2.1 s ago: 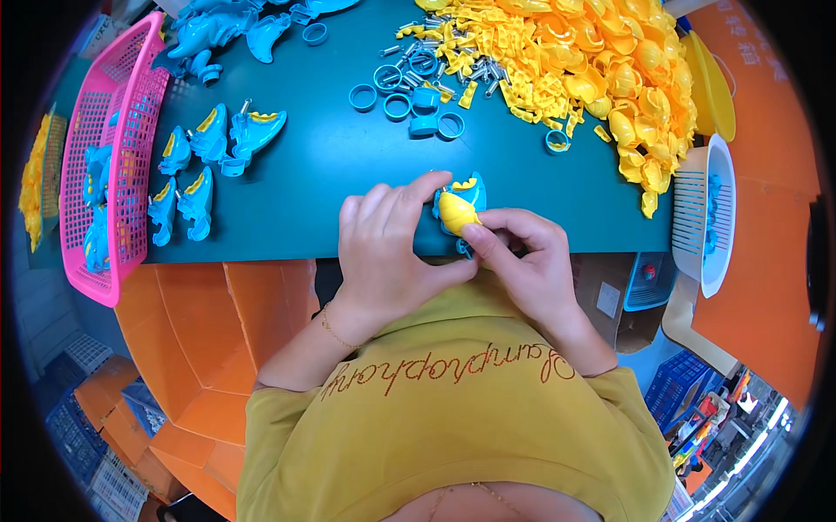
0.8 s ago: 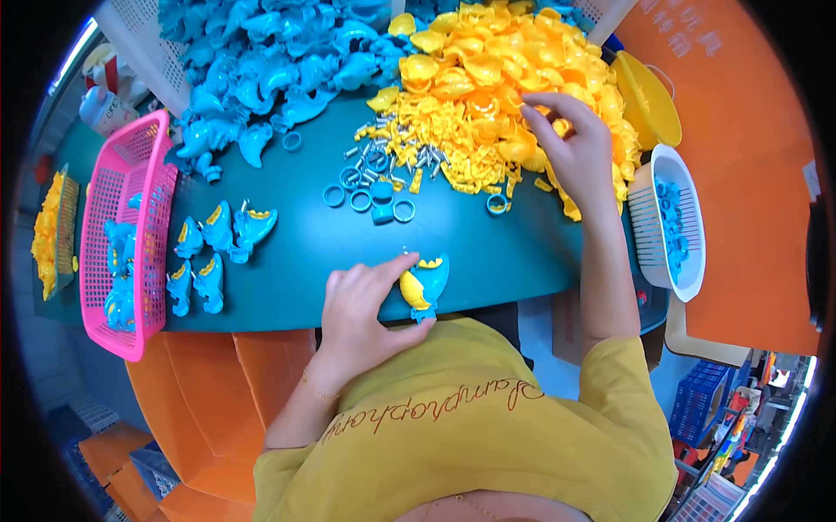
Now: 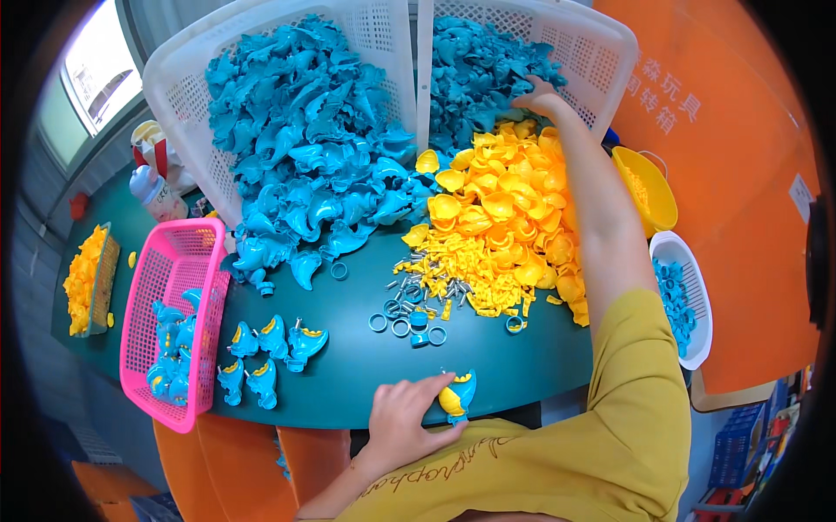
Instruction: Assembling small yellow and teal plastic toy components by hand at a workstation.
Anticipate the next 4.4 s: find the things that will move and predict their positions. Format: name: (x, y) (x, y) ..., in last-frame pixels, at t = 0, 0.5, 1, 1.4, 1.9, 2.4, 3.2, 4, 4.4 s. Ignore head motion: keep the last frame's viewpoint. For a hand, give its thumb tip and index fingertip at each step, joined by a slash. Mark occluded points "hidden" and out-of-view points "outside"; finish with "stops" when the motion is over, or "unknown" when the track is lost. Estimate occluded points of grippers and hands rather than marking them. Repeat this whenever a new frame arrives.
plain teal dinosaur half shell: hidden hidden (546, 268) (539, 313) (512, 364) (496, 374) (468, 391) stops
plain teal dinosaur half shell: hidden hidden (546, 262) (542, 300) (538, 306) stops
plain teal dinosaur half shell: hidden hidden (549, 270) (549, 309) stops
plain teal dinosaur half shell: hidden hidden (546, 252) (549, 269) stops
right hand: (505, 105)/(525, 74) (531, 97)/(537, 61) (538, 289)/(541, 233) (543, 330)/(560, 284) (530, 350)/(522, 324) (497, 410)/(493, 356) (471, 433)/(464, 379) (473, 429)/(458, 379) (474, 425)/(457, 378)

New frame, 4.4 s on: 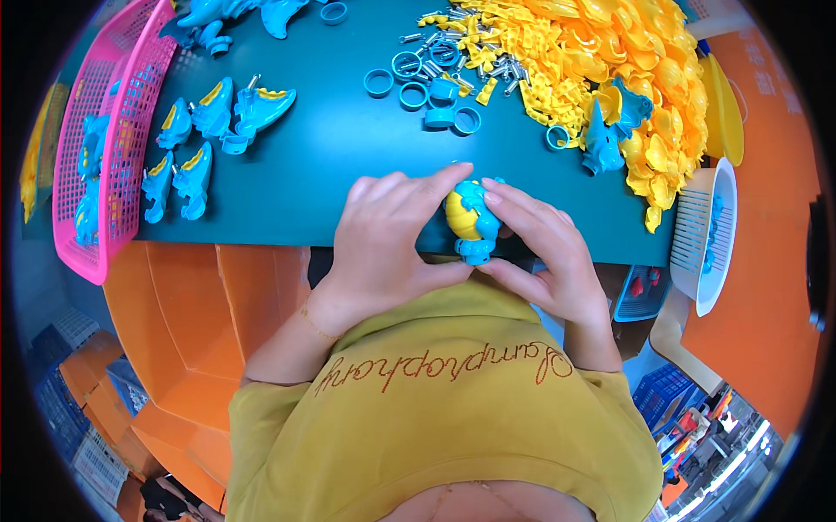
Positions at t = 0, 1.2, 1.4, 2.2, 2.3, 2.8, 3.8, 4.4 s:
teal dinosaur half with yellow spine: (468, 219) (476, 254) (436, 229) (448, 239) (445, 234) (393, 249) (413, 284) (84, 157)
yellow belly piece: (460, 215) (480, 232) (472, 217) (469, 230) (460, 216) (396, 222) (413, 258) (97, 154)
plain teal dinosaur half shell: (481, 217) (486, 208) (443, 202) (451, 218) (453, 200) (407, 202) (423, 232) (117, 127)
teal plastic ring: (558, 137) (558, 137) (558, 137) (558, 137) (558, 137) (552, 142) (484, 260) (97, 201)
left hand: (457, 259)/(470, 169) (466, 276)/(474, 194) (449, 256)/(457, 184) (469, 248)/(467, 171) (470, 242)/(460, 174) (436, 248)/(417, 190) (462, 298)/(438, 222) (143, 143)/(101, 135)
right hand: (482, 269)/(481, 195) (490, 263)/(498, 196) (485, 252)/(499, 176) (447, 250)/(457, 198) (474, 225)/(488, 181) (551, 158)/(551, 124) (478, 284)/(488, 250) (470, 235)/(474, 199)

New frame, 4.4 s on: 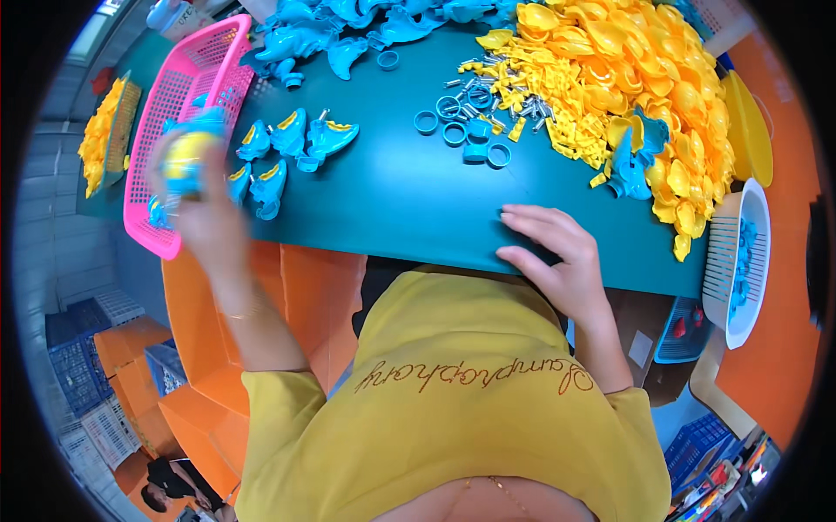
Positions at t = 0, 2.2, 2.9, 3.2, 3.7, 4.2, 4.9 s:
teal dinosaur half with yellow spine: (328, 140) (487, 226) stops
yellow belly piece: hidden hidden hidden hidden (629, 125) (550, 121) (550, 121)
left hand: (229, 153)/(190, 140) (485, 271)/(484, 191) (491, 269)/(488, 190) stops
right hand: (501, 256)/(504, 223) (609, 118)/(618, 103) (628, 135)/(634, 132) (640, 134)/(636, 115) (624, 141)/(640, 131) (609, 130)/(612, 110) (543, 211)/(547, 197)

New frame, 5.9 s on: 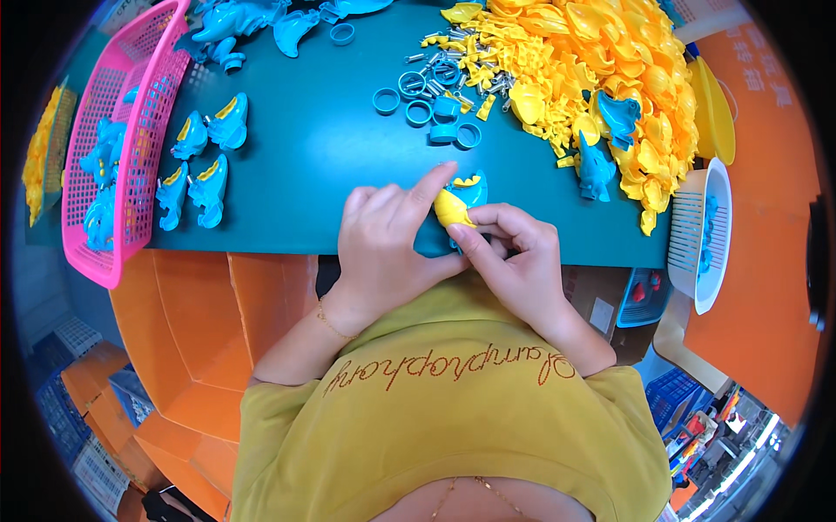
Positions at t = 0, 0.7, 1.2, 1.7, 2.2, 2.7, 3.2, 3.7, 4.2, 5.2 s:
teal dinosaur half with yellow spine: (466, 200) (462, 210) (466, 214) (462, 210) (465, 210) (453, 218) stops
plain teal dinosaur half shell: (593, 168) (596, 169) (570, 171) (552, 199) (537, 205) (470, 218) stops
plain teal dinosaur half shell: (601, 174) (601, 175) (547, 172) (539, 185) (546, 182) (553, 179) stops
left hand: (461, 243)/(453, 166) (452, 256)/(448, 178) (453, 258)/(455, 181) (453, 256)/(452, 175) (453, 257)/(456, 171) (444, 254)/(454, 167) (456, 249)/(457, 166) (453, 251)/(460, 169) (457, 253)/(460, 171) (450, 249)/(465, 178)
right hand: (451, 232)/(460, 219) (563, 192)/(582, 175) (572, 199)/(586, 163) (554, 234)/(578, 167) (525, 248)/(538, 176) (476, 266)/(468, 199) (485, 261)/(468, 193) (485, 262)/(465, 193) (471, 264)/(473, 188) (474, 272)/(474, 196)

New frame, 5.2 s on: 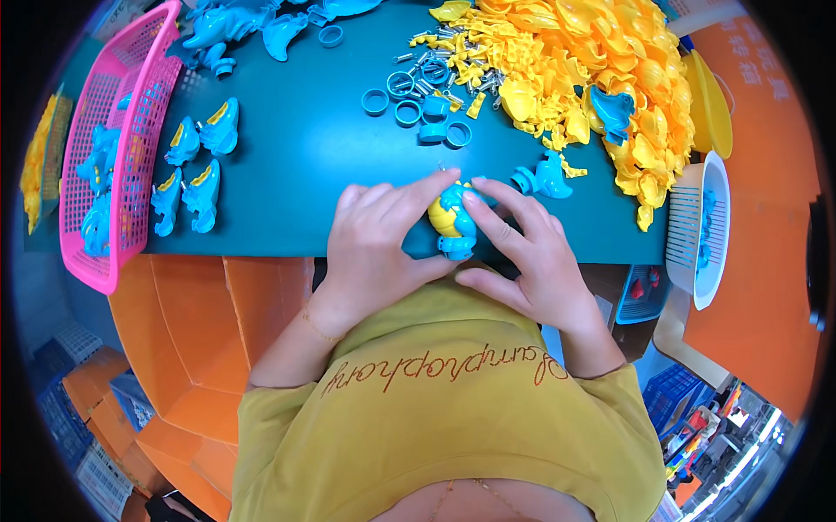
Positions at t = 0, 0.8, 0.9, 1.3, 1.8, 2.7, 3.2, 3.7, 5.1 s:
teal dinosaur half with yellow spine: (451, 217) (466, 237) (467, 237) (477, 239) (476, 235) (483, 209) (471, 251) (470, 253) (430, 242)
yellow belly piece: (441, 217) (422, 228) (422, 228) (429, 232) (431, 236) (459, 209) (476, 245) (452, 228) hidden
plain teal dinosaur half shell: (461, 214) (468, 209) (468, 208) (478, 214) (474, 213) (484, 196) (508, 252) (478, 209) (437, 219)
left hand: (444, 249)/(457, 177) (461, 272)/(454, 183) (461, 271)/(453, 184) (468, 271)/(461, 193) (471, 261)/(456, 192) (459, 240)/(474, 216) (441, 294)/(486, 218) (455, 273)/(450, 193) (442, 249)/(442, 193)
right hand: (469, 272)/(467, 195) (470, 252)/(463, 194) (472, 254)/(465, 196) (480, 253)/(471, 201) (484, 247)/(475, 202) (471, 239)/(479, 201) (503, 208)/(468, 199) (471, 254)/(483, 189) (439, 240)/(435, 209)

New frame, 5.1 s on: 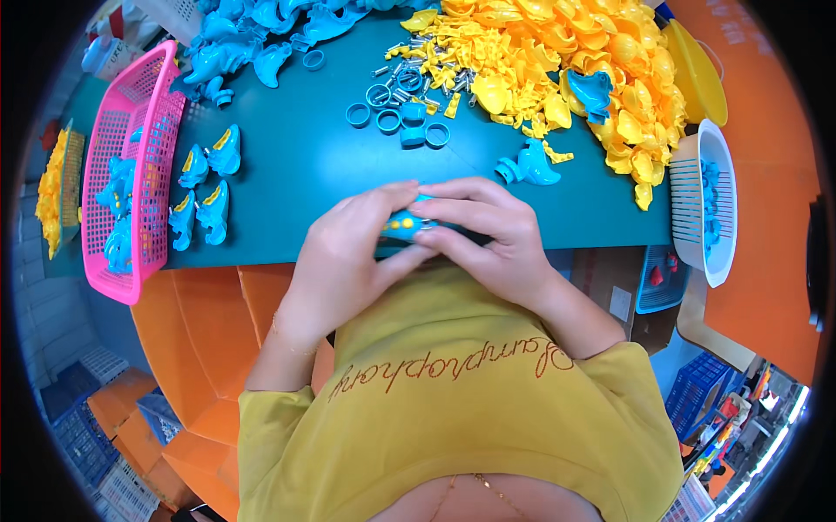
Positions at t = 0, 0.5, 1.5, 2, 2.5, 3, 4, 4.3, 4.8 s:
teal dinosaur half with yellow spine: (405, 234) (374, 211) (403, 254) (86, 193) (130, 124) stops
yellow belly piece: hidden (375, 186) (406, 231) (86, 178) hidden hidden hidden hidden hidden
plain teal dinosaur half shell: (410, 213) (377, 174) (410, 216) (89, 184) (134, 117) stops
teal plastic ring: (436, 134) (453, 133) (452, 226) hidden hidden hidden hidden hidden hidden
teal dinosaur half with yellow spine: (213, 211) (213, 211) (213, 211) (213, 211) (211, 216) (334, 203) (422, 212) (428, 220) (434, 223)
yellow belly piece: hidden hidden hidden hidden hidden hidden (498, 188) (479, 216) (452, 213)
left hand: (432, 245)/(424, 191) (426, 213)/(380, 168) (452, 250)/(416, 203) (96, 177)/(70, 175) (227, 250)/(207, 215) (351, 246)/(345, 215) (437, 257)/(410, 179) (441, 270)/(419, 186) (462, 257)/(432, 190)
right hand: (426, 236)/(418, 207) (458, 149)/(466, 119) (447, 251)/(442, 210) (524, 181)/(533, 161) (564, 150)/(558, 136) (577, 166)/(578, 149) (517, 211)/(518, 201) (499, 241)/(482, 220) (457, 229)/(452, 205)

